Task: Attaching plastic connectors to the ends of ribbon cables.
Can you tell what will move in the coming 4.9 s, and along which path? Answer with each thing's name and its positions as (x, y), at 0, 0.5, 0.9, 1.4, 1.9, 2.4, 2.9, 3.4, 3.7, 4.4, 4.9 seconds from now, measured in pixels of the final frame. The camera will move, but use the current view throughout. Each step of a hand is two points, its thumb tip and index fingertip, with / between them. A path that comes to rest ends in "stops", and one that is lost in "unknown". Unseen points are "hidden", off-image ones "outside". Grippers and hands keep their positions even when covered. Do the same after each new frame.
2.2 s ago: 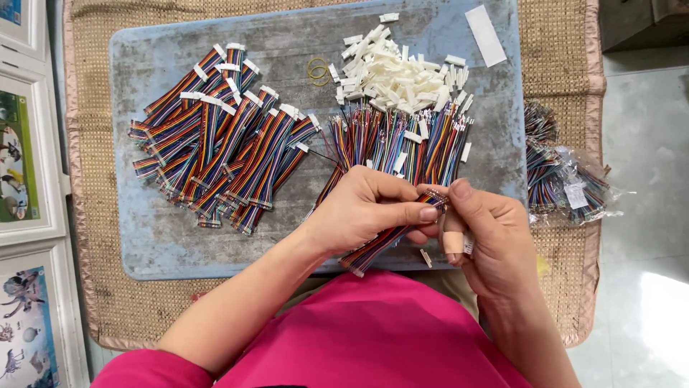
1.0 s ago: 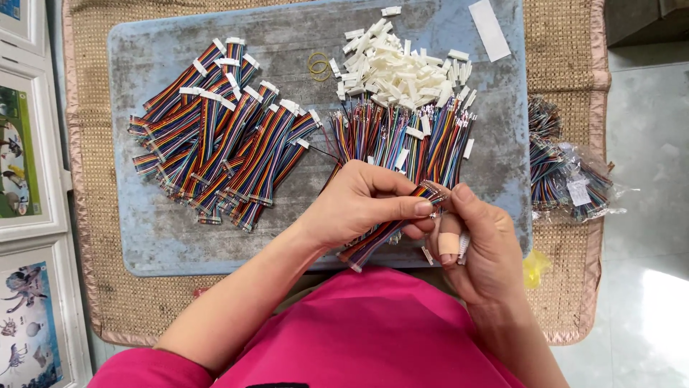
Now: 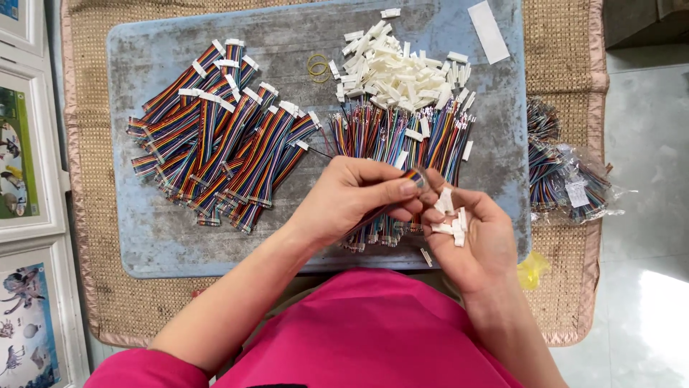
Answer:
rainbow ribbon cable: (379, 208) (375, 227) (375, 224) (360, 227) (350, 224) stops
handful of white plastic connectors: (452, 221) (449, 228) (448, 250) (448, 228) (463, 251) (466, 256) (465, 252) (456, 226) (458, 225) (453, 224) (451, 231)
white plastic connector: hidden (434, 191) (424, 200) (412, 211) (419, 222) (422, 226) (421, 222) (421, 222) (421, 220) (418, 219) (410, 221)
left hand: (419, 191)/(424, 189) (413, 222)/(420, 218) (414, 219)/(422, 215) (402, 233)/(408, 233) (396, 232)/(398, 234) (400, 236)/(400, 237) (399, 233)/(402, 235) stops
right hand: (452, 193)/(432, 173) (436, 196)/(419, 170) (432, 205)/(413, 190) (421, 230)/(413, 205) (428, 230)/(415, 211) (432, 234)/(418, 214) (429, 231)/(417, 211) (427, 227)/(420, 211) (426, 226)/(422, 213) (422, 223)/(419, 213) (409, 223)/(414, 212)

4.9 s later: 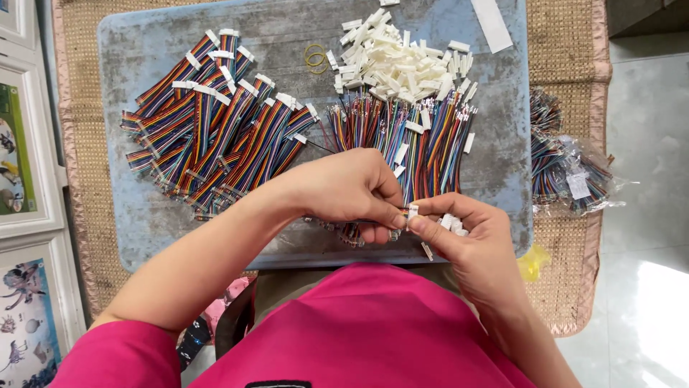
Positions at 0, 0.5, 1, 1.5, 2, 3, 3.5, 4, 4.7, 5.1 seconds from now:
rainbow ribbon cable: (351, 218) (354, 214) (359, 204) (351, 201) (362, 214) (245, 151) (266, 162) stops
rainbow ribbon cable: hidden hidden hidden hidden hidden (436, 167) (430, 179) (396, 119) (386, 96) (372, 65)
handful of white plastic connectors: (453, 224) (459, 221) (461, 210) (452, 214) (463, 240) hidden hidden (467, 256) (464, 237) (460, 231)
white plastic connector: (412, 214) (420, 209) (426, 201) (417, 201) (424, 206) (279, 103) (236, 114) stops
left hand: (399, 224)/(402, 230) (395, 212)/(395, 228) (407, 205)/(400, 222) (403, 204)/(398, 216) (401, 194)/(407, 205) (276, 112)/(276, 116) (394, 207)/(394, 224) (421, 217)/(415, 231) (342, 88)/(350, 90) (369, 101)/(373, 94)
right hand: (411, 217)/(415, 205) (418, 213)/(421, 201) (424, 204)/(425, 195) (420, 204)/(418, 197) (430, 207)/(425, 195) (429, 199)/(428, 211) (462, 226)/(457, 241) (452, 217)/(424, 235) (452, 198)/(430, 202) (409, 183)/(391, 181)

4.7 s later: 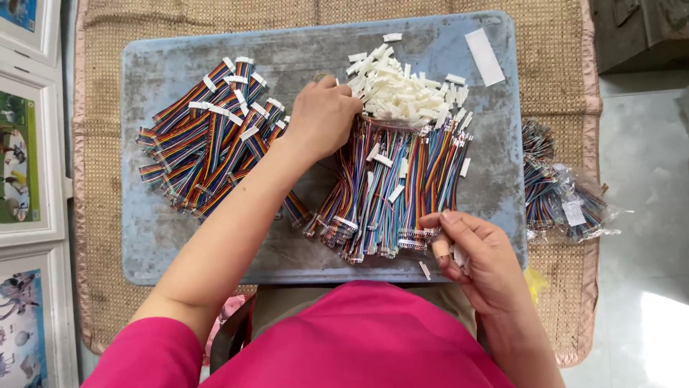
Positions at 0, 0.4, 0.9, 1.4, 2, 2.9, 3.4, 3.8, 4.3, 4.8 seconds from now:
rainbow ribbon cable: (385, 122) (374, 94) (412, 140) (407, 157) (397, 232) (393, 235) (393, 238) (390, 242) (393, 235) (389, 232)
handful of white plastic connectors: (458, 254) (454, 248) (450, 240) (446, 232) hidden hidden hidden hidden hidden (451, 255)
left hand: (345, 113)/(352, 115) (370, 126)/(375, 120) (419, 199)/(428, 200) (422, 173)/(429, 178) (431, 205)/(432, 210) (428, 225)/(431, 228) (427, 230)/(431, 229) (432, 230)/(431, 236) (434, 216)/(437, 223) (424, 212)/(429, 219)
right hand: (446, 217)/(426, 220) (406, 201)/(389, 200) (414, 201)/(408, 210) (410, 228)/(409, 236) (449, 197)/(434, 200) (455, 190)/(435, 199) (449, 188)/(432, 211) (435, 189)/(422, 198) (443, 187)/(415, 192) (449, 190)/(415, 197)

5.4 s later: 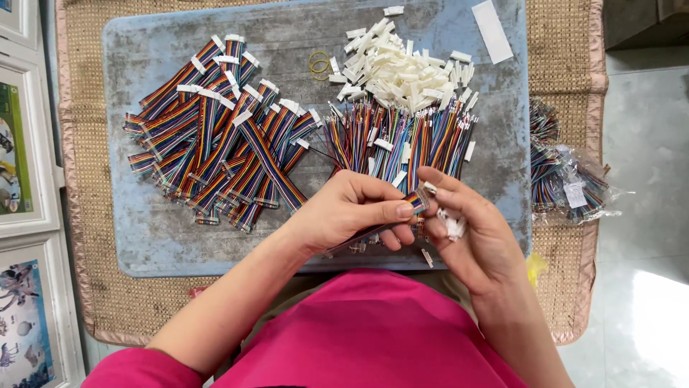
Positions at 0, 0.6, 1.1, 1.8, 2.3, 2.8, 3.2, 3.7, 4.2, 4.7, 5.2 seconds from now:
rainbow ribbon cable: (377, 225) (362, 231) (362, 228) (359, 223) (358, 222) (357, 221) (353, 224) (358, 217) (348, 216) (264, 178) (268, 183)
handful of white plastic connectors: (452, 224) (469, 249) (467, 247) (470, 247) (469, 225) (463, 229) (451, 233) (459, 226) (449, 225) (455, 224) (439, 227)
white plastic connector: (430, 189) (431, 219) (432, 218) (430, 218) (428, 215) (423, 216) (412, 222) (420, 213) (409, 212) (302, 141) (305, 149)
left hand: (412, 215)/(417, 218) (410, 231)/(411, 235) (407, 230)/(407, 237) (406, 227)/(406, 233) (404, 224)/(405, 229) (404, 222)/(405, 231) (400, 230)/(400, 243) (402, 219)/(397, 238) (397, 220)/(387, 239) (313, 152)/(314, 125) (402, 197)/(408, 197)
right hand: (439, 200)/(425, 176) (437, 222)/(426, 207) (439, 222)/(427, 208) (436, 222)/(424, 205) (432, 219)/(427, 203) (422, 217)/(423, 208) (412, 227)/(414, 215) (417, 219)/(418, 208) (408, 213)/(409, 205) (417, 211)/(434, 210) (407, 223)/(430, 218)

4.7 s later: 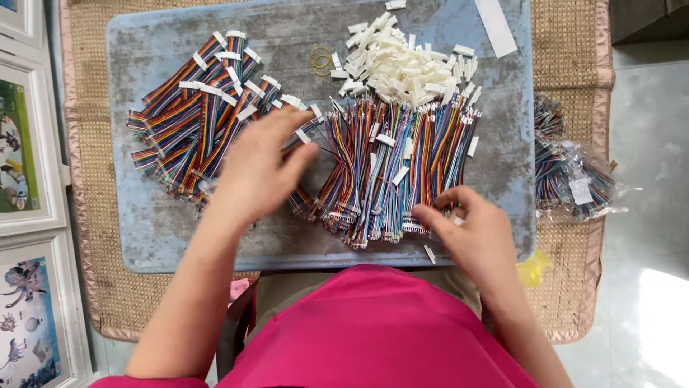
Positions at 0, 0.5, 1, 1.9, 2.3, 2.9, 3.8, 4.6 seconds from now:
rainbow ribbon cable: (419, 172) (419, 173) (413, 159) (409, 155) (401, 218) (394, 223) (396, 216) (399, 238)
handful of white plastic connectors: (458, 220) (441, 223) hidden hidden hidden hidden (489, 222) (478, 237)
left hand: (315, 147)/(315, 120) (404, 191)/(410, 192) (434, 201)/(464, 185) (418, 144)/(429, 150) (440, 189)/(440, 205) (439, 210)/(406, 233) (438, 210)/(410, 225) (440, 219)/(444, 223)
right hand: (419, 206)/(437, 206) (409, 219)/(433, 214) (469, 218)/(454, 234) (415, 238)/(398, 243) (462, 195)/(439, 196) (458, 184)/(437, 184) (449, 201)/(447, 193) (464, 184)/(441, 189)

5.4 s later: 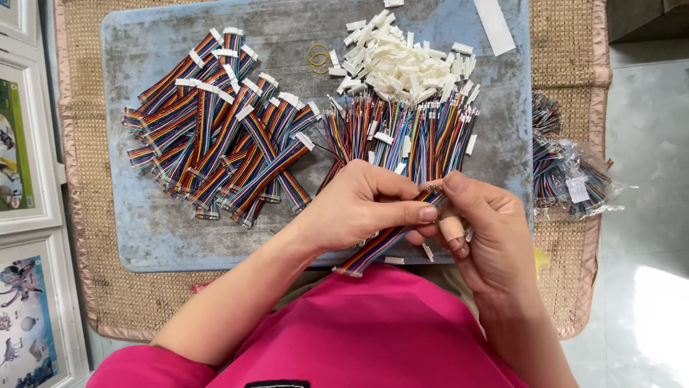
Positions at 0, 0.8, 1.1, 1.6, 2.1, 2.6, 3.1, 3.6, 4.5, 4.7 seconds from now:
rainbow ribbon cable: (390, 232) (391, 233) (388, 230) (389, 235) (374, 209) (370, 229) (371, 237) (355, 238) (351, 232) (351, 231)
handful of white plastic connectors: (468, 234) hidden hidden hidden (453, 215) (452, 222) (450, 230) hidden hidden hidden
white plastic connector: hidden hidden hidden hidden (441, 199) (415, 206) (414, 216) (425, 228) stops
left hand: (433, 216)/(434, 217) (430, 214)/(432, 214) (429, 211)/(432, 214) (426, 212)/(430, 220) (412, 194)/(417, 198) (411, 233)/(420, 232) (413, 243)/(422, 242) (401, 238)/(405, 243) (401, 235)/(401, 241) (402, 233)/(403, 240)
right hand: (446, 176)/(425, 190) (448, 173)/(441, 222) (449, 174)/(436, 209) (436, 178)/(421, 181) (449, 206)/(433, 173) (423, 217)/(416, 195) (424, 234)/(417, 207) (434, 238)/(419, 218) stops

